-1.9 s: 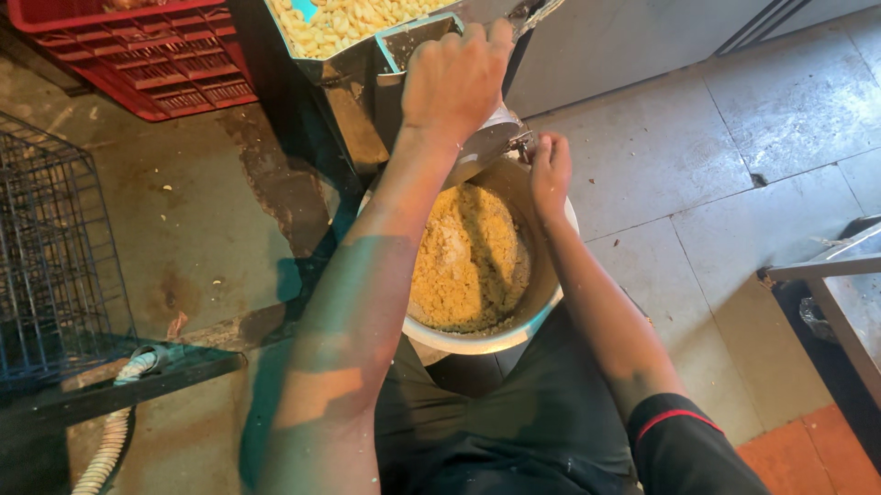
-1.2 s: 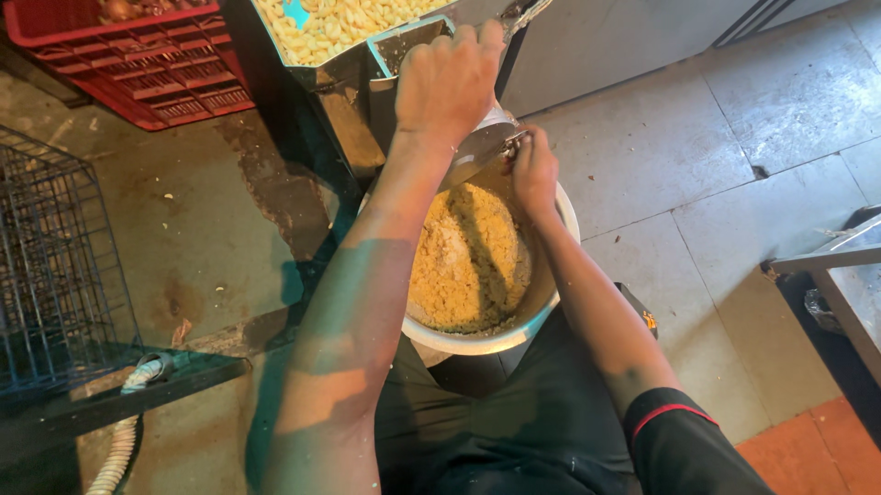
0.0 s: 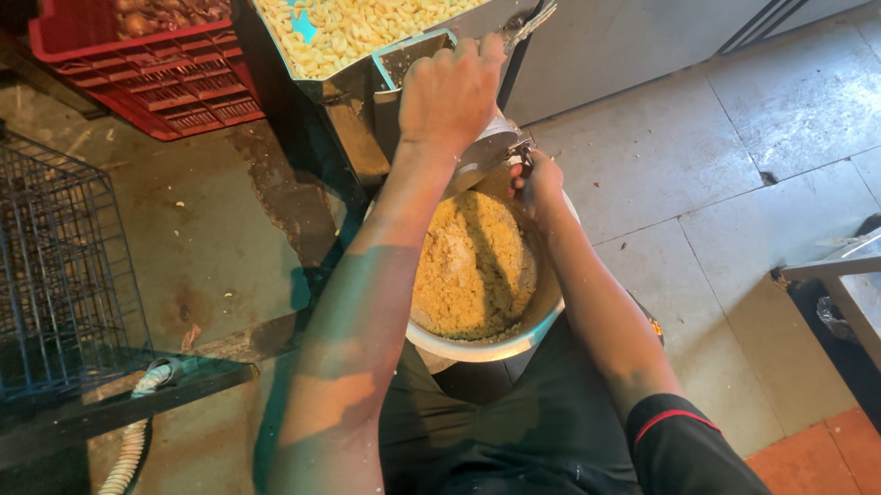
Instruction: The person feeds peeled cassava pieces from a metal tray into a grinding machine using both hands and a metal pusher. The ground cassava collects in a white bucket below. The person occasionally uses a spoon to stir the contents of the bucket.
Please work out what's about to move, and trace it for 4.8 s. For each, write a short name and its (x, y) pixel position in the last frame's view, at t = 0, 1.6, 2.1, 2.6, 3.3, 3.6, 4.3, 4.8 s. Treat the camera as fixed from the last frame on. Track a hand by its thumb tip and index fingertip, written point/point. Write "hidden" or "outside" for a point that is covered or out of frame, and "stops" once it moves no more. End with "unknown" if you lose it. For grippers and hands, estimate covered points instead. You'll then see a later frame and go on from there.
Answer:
metal fork-like pusher: (520, 29) hidden hidden hidden outside outside outside outside
metal grinder latch screw: (522, 153) (562, 182) (564, 180) (568, 135) outside hidden hidden hidden
heap of peeled cassava pieces: (358, 28) (358, 28) (358, 28) (358, 28) (358, 28) (358, 28) outside outside
left hand: (498, 54)/(483, 55) (505, 111)/(503, 127) unknown
right hand: (533, 145)/(525, 152) (573, 176)/(559, 176) (577, 168)/(560, 171) (575, 140)/(560, 142) (619, 312)/(597, 319) (649, 63)/(626, 87) outside outside

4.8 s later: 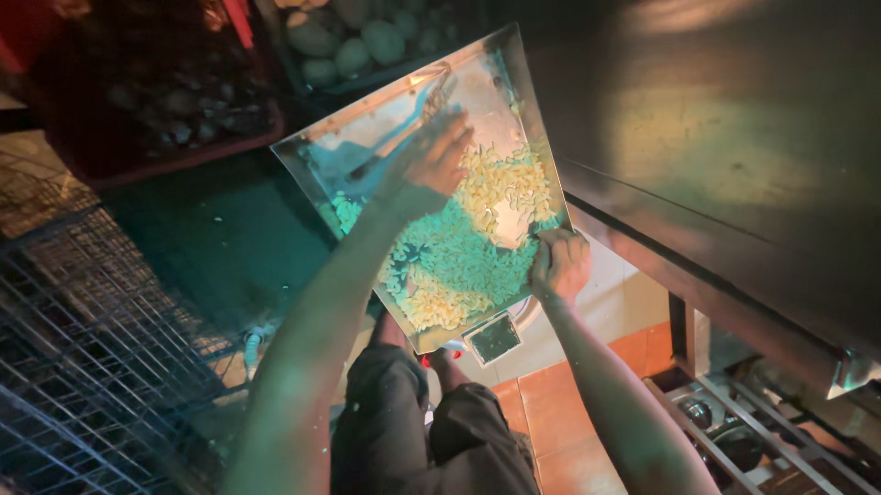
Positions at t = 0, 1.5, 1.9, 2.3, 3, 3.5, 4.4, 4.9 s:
heap of peeled cassava pieces: (465, 241) (473, 245) (447, 248) (461, 251) (478, 241) (474, 245) (497, 251) (467, 264)
left hand: (463, 168)/(471, 132) (518, 135)/(508, 95) (521, 258)/(531, 231) (482, 224)/(478, 197) (471, 259)/(447, 232) (410, 187)/(372, 168) (492, 251)/(497, 209) (533, 252)/(546, 209)

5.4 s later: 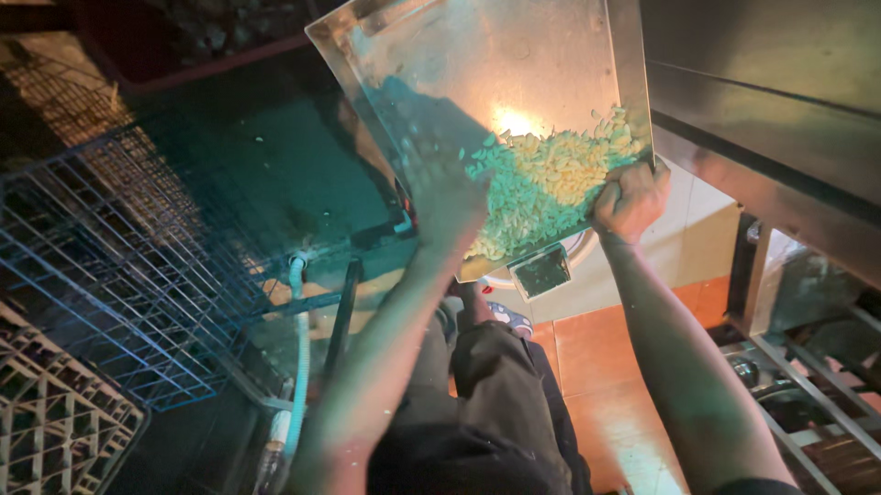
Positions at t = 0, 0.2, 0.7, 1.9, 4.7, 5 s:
heap of peeled cassava pieces: (544, 179) (539, 174) (545, 174) (554, 174) (493, 192) (509, 179)
left hand: (494, 174)/(442, 139) (520, 208)/(469, 174) (516, 204)/(458, 172) (528, 181)/(507, 129) (442, 196)/(425, 199) (465, 174)/(456, 173)

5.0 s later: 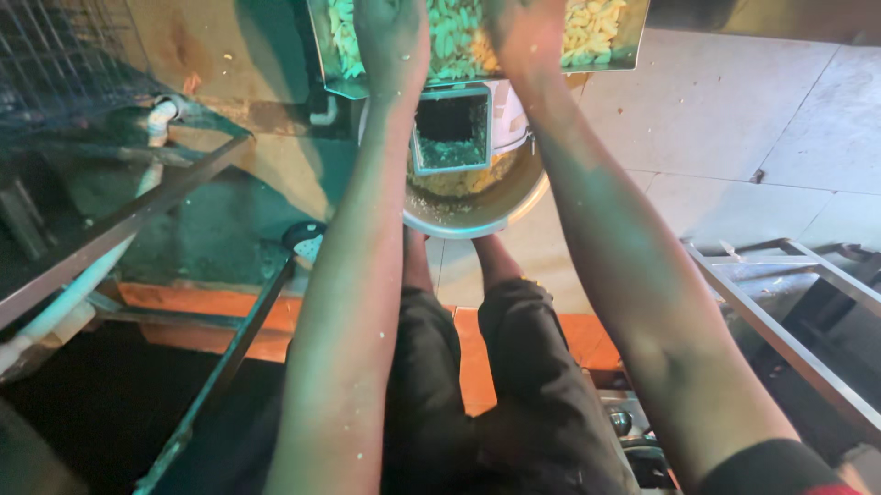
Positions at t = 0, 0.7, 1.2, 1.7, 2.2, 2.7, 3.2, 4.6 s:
heap of peeled cassava pieces: (461, 34) (482, 35) (471, 2) (471, 2) (475, 1) outside (474, 27) hidden
left hand: outside (468, 30)/outside (476, 113)/(480, 96) (442, 107)/(447, 79) (462, 7)/outside outside (446, 31)/(454, 11) (506, 136)/(498, 94)

